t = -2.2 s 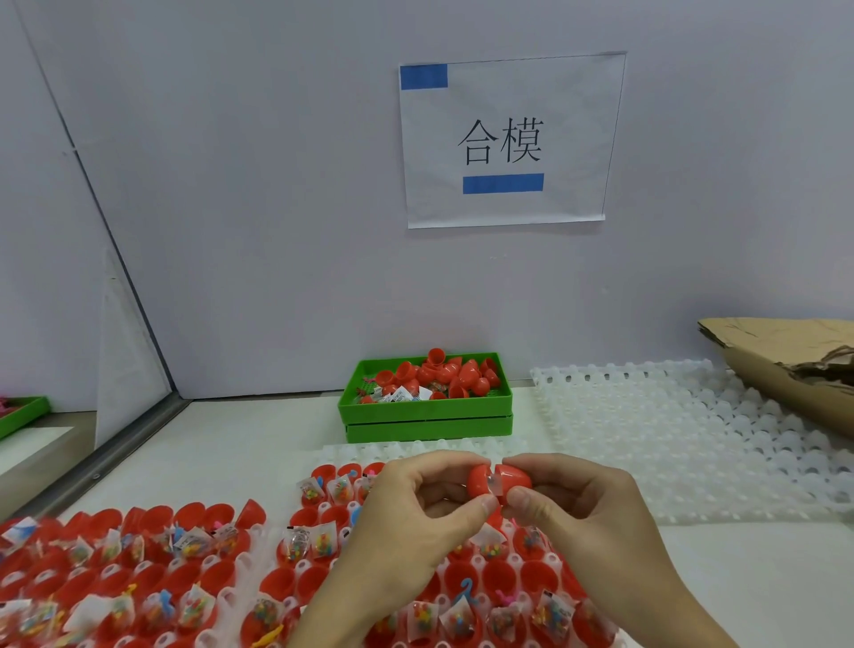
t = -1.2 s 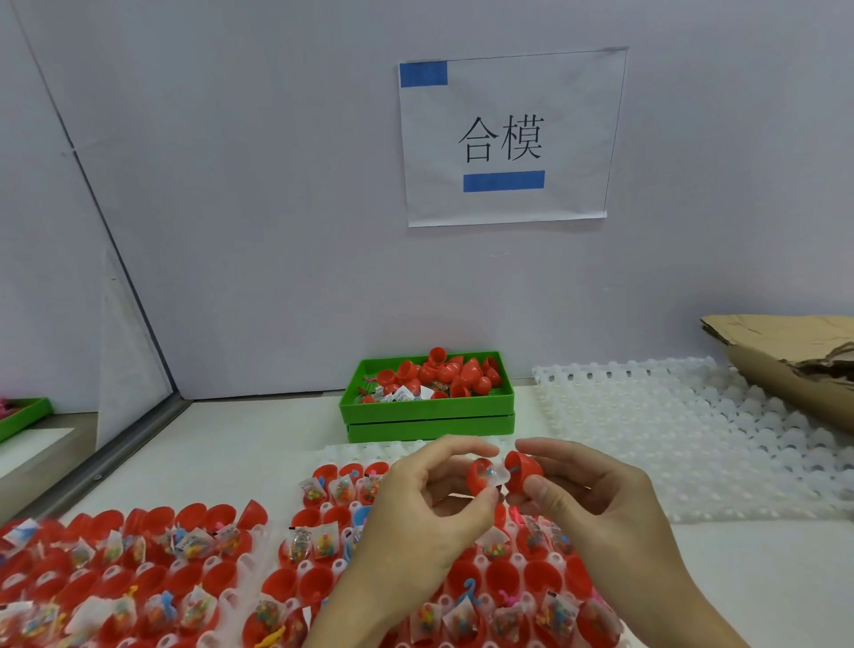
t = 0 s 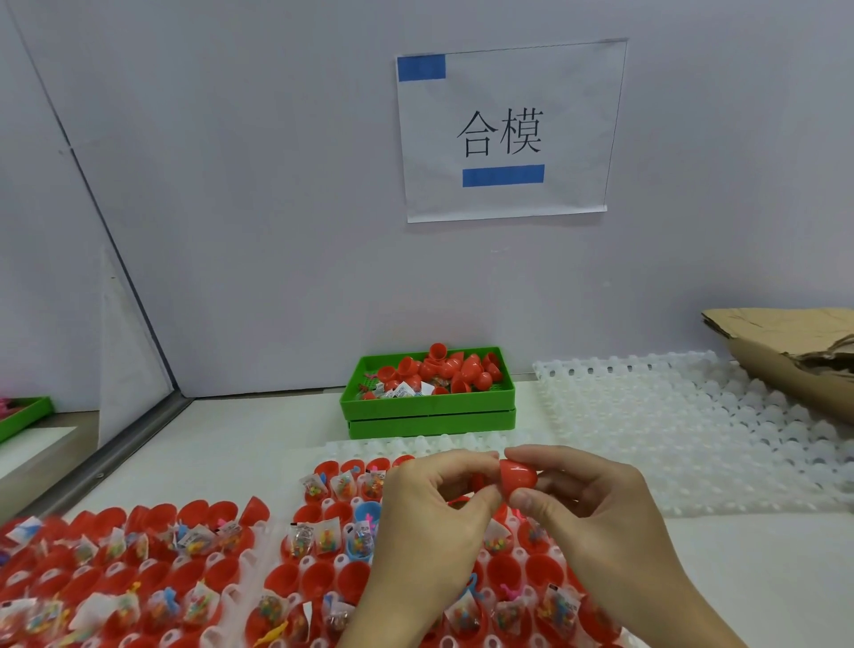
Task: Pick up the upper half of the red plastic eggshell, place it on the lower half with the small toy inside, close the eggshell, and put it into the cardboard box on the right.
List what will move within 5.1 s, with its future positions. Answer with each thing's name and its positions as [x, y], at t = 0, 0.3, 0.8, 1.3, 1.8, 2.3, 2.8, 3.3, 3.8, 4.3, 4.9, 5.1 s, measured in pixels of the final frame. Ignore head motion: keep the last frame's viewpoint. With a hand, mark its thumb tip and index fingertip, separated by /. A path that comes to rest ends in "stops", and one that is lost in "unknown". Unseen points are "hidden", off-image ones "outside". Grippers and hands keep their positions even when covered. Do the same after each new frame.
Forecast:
red plastic eggshell with toy inside: [507, 478] [510, 476] [519, 466] [521, 465] [513, 475] [513, 476] [514, 489] [510, 480] [527, 477] [524, 485] [521, 472] [499, 462]
left hand: [506, 486]/[517, 468] [515, 482]/[509, 466] [519, 487]/[518, 442] [523, 493]/[518, 442] [529, 510]/[516, 449] [523, 500]/[518, 452] [512, 501]/[525, 476] [510, 494]/[510, 474] [549, 514]/[510, 435] [529, 502]/[536, 468] [554, 503]/[527, 456] [528, 484]/[508, 433]
right hand: [508, 504]/[499, 465] [507, 498]/[505, 451] [516, 490]/[514, 450] [516, 491]/[518, 454] [518, 504]/[511, 454] [511, 495]/[513, 464] [513, 496]/[512, 476] [514, 489]/[500, 455] [516, 478]/[502, 452] [521, 494]/[499, 465] [538, 484]/[512, 417] [532, 470]/[514, 437]

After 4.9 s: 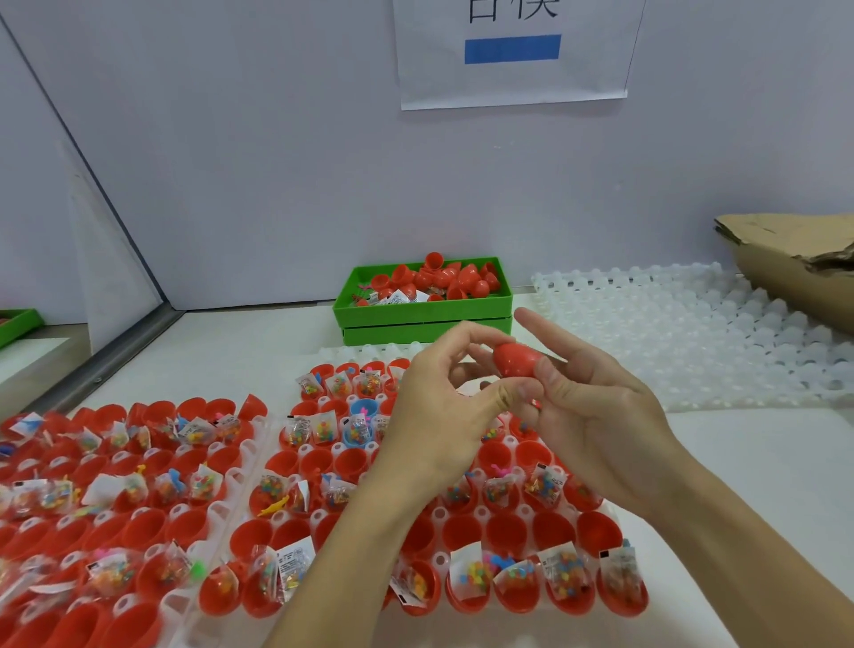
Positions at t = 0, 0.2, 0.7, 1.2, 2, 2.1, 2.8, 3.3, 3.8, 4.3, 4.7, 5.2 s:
red plastic eggshell with toy inside: [518, 359] [495, 352] [518, 364] [513, 374] [589, 277] [637, 246] [827, 216] hidden hidden hidden hidden hidden
red plastic eggshell with toy inside: hidden hidden hidden hidden [427, 366] [427, 366] [427, 366] [427, 366] [427, 366] [429, 376] [427, 375] [514, 344]
left hand: [549, 383]/[525, 343] [524, 371]/[506, 321] [527, 384]/[516, 323] [519, 389]/[523, 340] [548, 354]/[526, 288] [559, 339]/[543, 279] [508, 328]/[515, 290] [387, 336]/[398, 331] [440, 361]/[412, 361] [432, 371]/[425, 358] [442, 365]/[427, 360] [512, 351]/[514, 321]
right hand: [534, 369]/[510, 309] [528, 357]/[511, 331] [526, 371]/[497, 352] [531, 367]/[506, 349] [597, 269]/[576, 277] [644, 242]/[629, 250] [739, 260]/[722, 258] [659, 332]/[631, 306] [632, 346]/[596, 327] [632, 348]/[598, 324] [629, 348]/[596, 325] [568, 336]/[545, 334]

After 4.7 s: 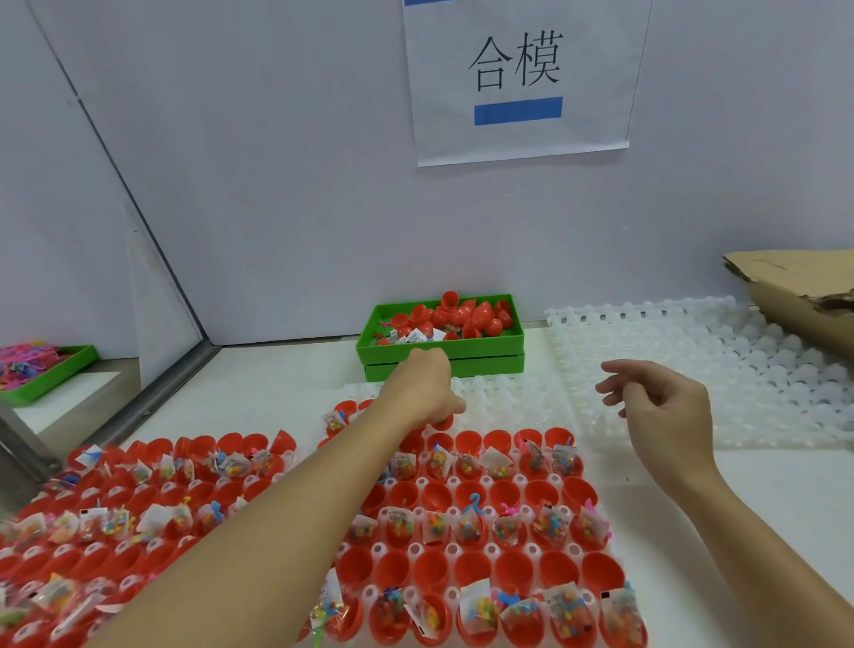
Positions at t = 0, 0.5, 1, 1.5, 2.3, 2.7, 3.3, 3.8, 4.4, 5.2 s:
red plastic eggshell with toy inside: [439, 421] [512, 400] [589, 383] [567, 372] [507, 384] [517, 386] [512, 384] [522, 380] stops
left hand: [456, 403]/[442, 398] [520, 393]/[523, 364] [607, 408]/[582, 312] [558, 385]/[539, 356] [521, 394]/[514, 384] [511, 401]/[516, 392] [527, 387]/[511, 370] [541, 398]/[529, 360] [519, 382]/[517, 362] [518, 386]/[522, 358]
right hand: [635, 389]/[601, 368] [574, 379]/[552, 377] [582, 367]/[556, 378] [576, 360]/[545, 364] [541, 390]/[537, 360] [552, 395]/[543, 360] [544, 403]/[545, 359] [544, 397]/[547, 363] [543, 394]/[548, 362] [538, 396]/[539, 352]

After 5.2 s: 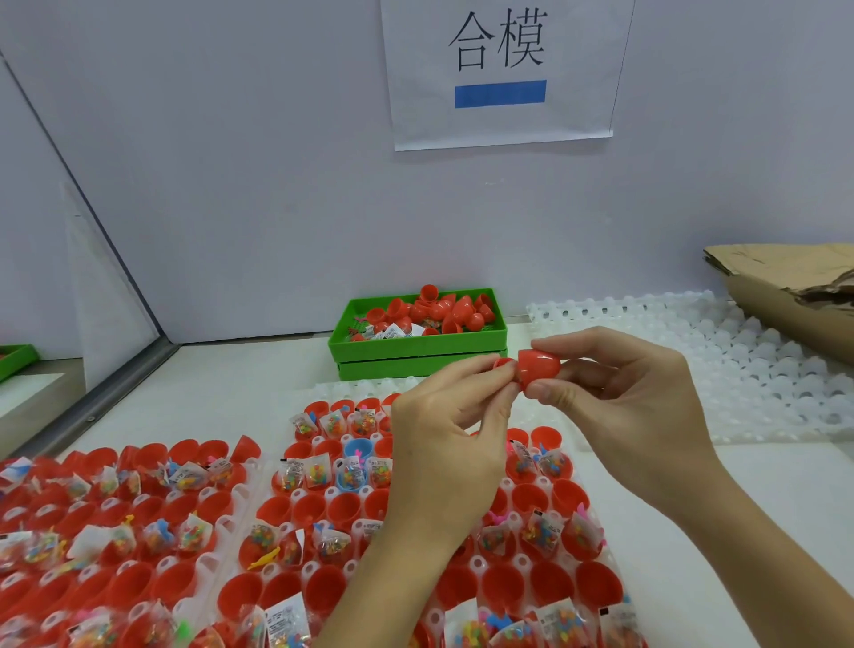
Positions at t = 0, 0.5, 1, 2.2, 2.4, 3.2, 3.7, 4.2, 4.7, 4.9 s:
red plastic eggshell with toy inside: [527, 369] [516, 384] [513, 382] [520, 379] [516, 381] [513, 390] [509, 407] [497, 384] [510, 382] [505, 387]
left hand: [506, 382]/[510, 352] [515, 391]/[521, 363] [512, 387]/[519, 364] [509, 401]/[511, 353] [513, 399]/[510, 355] [505, 404]/[509, 358] [474, 414]/[501, 379] [485, 400]/[509, 361] [529, 414]/[503, 340] [524, 406]/[506, 354]
right hand: [530, 393]/[530, 345] [518, 407]/[521, 365] [518, 400]/[524, 358] [522, 398]/[523, 360] [523, 400]/[517, 363] [515, 396]/[516, 370] [514, 413]/[506, 398] [519, 377]/[503, 362] [521, 382]/[484, 367] [504, 393]/[482, 367]

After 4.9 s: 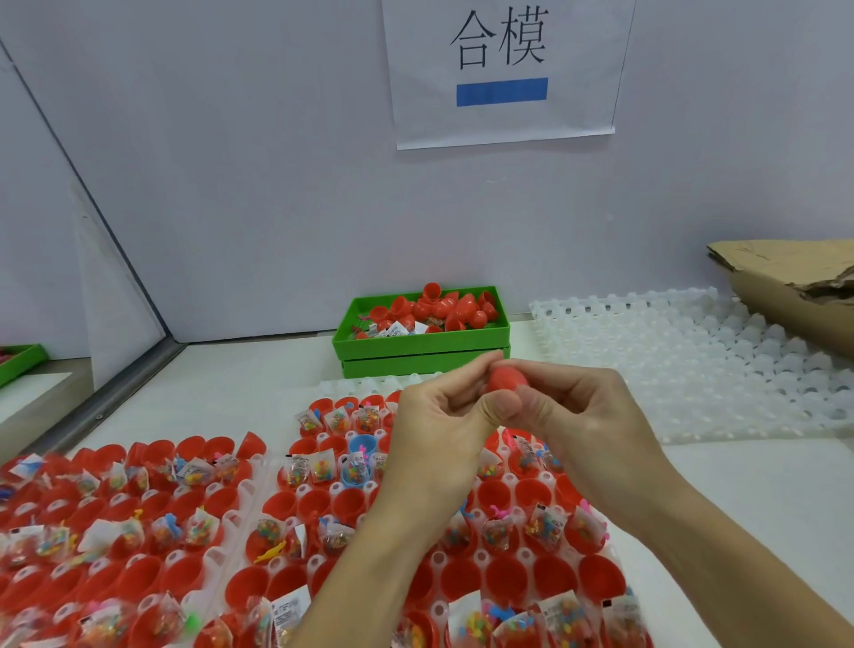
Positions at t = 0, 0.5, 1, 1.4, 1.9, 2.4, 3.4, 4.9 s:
red plastic eggshell with toy inside: [507, 382] [521, 378] [518, 386] [511, 380] [531, 366] [520, 376] [506, 394] [512, 392]
left hand: [526, 400]/[508, 349] [536, 402]/[512, 335] [506, 382]/[525, 382] [492, 372]/[526, 379] [529, 401]/[517, 350] [532, 401]/[518, 358] [504, 408]/[515, 394] [500, 405]/[522, 352]
right hand: [506, 387]/[485, 363] [523, 405]/[502, 350] [501, 427]/[501, 331] [502, 423]/[504, 339] [558, 340]/[509, 381] [537, 367]/[518, 354] [510, 385]/[502, 388] [517, 393]/[484, 377]

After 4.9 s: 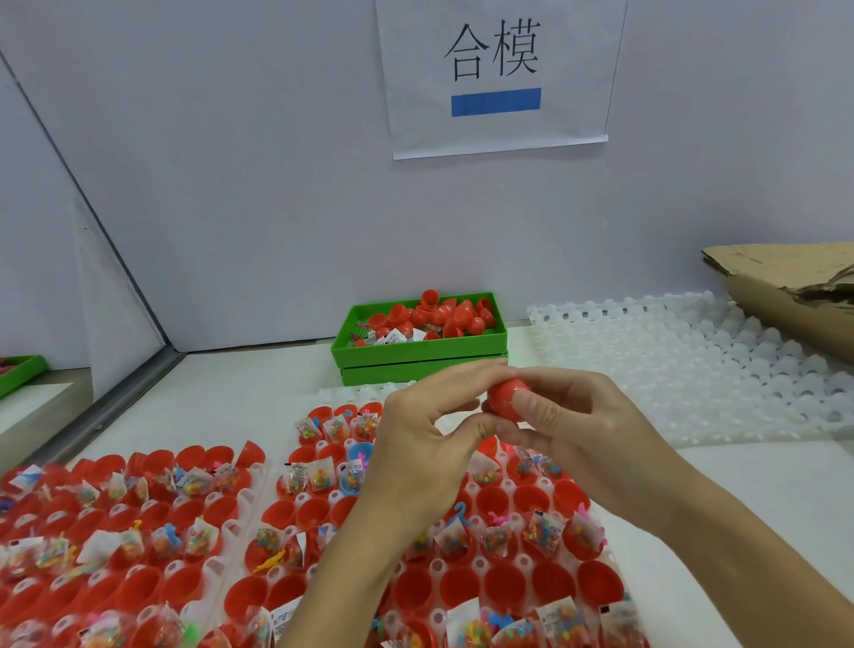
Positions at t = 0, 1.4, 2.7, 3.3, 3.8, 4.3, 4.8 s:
red plastic eggshell with toy inside: [508, 398] [508, 397] [505, 393] [502, 405] [492, 389] [492, 395] [490, 380]
left hand: [497, 411]/[517, 359] [524, 420]/[506, 359] [525, 406]/[510, 373] [503, 411]/[517, 371] [515, 398]/[501, 371] [504, 391]/[490, 367] [513, 401]/[497, 345]
right hand: [513, 399]/[480, 384] [505, 394]/[483, 366] [527, 382]/[504, 370] [508, 398]/[501, 394] [539, 365]/[509, 370] [490, 423]/[479, 370] [514, 367]/[463, 386]

